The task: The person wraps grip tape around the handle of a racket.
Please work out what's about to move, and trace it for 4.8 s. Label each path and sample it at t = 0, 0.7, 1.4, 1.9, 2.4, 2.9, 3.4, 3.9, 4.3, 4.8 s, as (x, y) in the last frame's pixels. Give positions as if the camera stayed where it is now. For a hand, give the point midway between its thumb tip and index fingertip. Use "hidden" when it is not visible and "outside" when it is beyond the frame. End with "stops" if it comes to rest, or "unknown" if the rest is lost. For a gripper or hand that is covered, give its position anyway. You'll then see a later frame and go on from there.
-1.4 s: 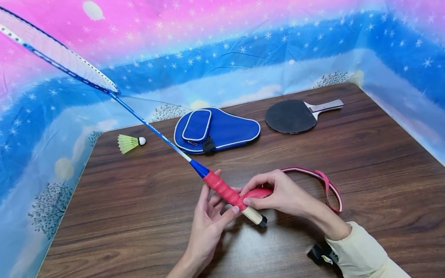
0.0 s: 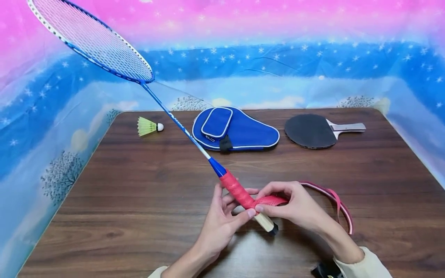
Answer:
blue and white badminton racket: (160, 104) (154, 98) (157, 101) (160, 95) (158, 96) (163, 94) (165, 79) (168, 80) (167, 81) (166, 86)

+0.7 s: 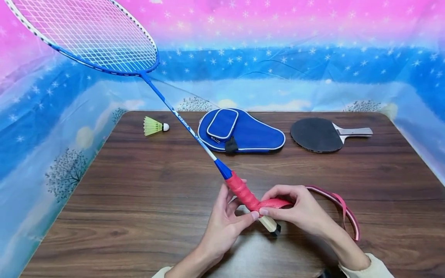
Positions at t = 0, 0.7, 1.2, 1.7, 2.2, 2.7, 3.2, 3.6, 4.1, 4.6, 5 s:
blue and white badminton racket: (163, 99) (166, 102) (169, 95) (167, 96) (173, 95) (174, 80) (178, 81) (177, 82) (175, 87) (171, 88) (172, 92)

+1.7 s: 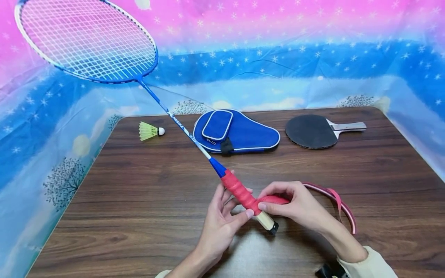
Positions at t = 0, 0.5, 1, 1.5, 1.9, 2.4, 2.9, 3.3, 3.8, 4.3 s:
blue and white badminton racket: (159, 101) (164, 100) (165, 85) (168, 86) (167, 87) (166, 92) (161, 93) (163, 97) stops

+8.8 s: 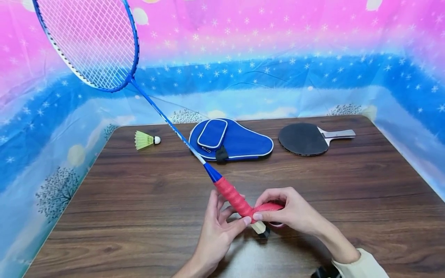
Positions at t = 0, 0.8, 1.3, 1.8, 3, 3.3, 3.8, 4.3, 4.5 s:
blue and white badminton racket: (152, 103) (144, 98) (146, 106) (145, 105) (144, 137) (143, 135) (147, 137) (146, 141) (145, 143)
left hand: (236, 197) (234, 194) (234, 192) (235, 193) (239, 203) stops

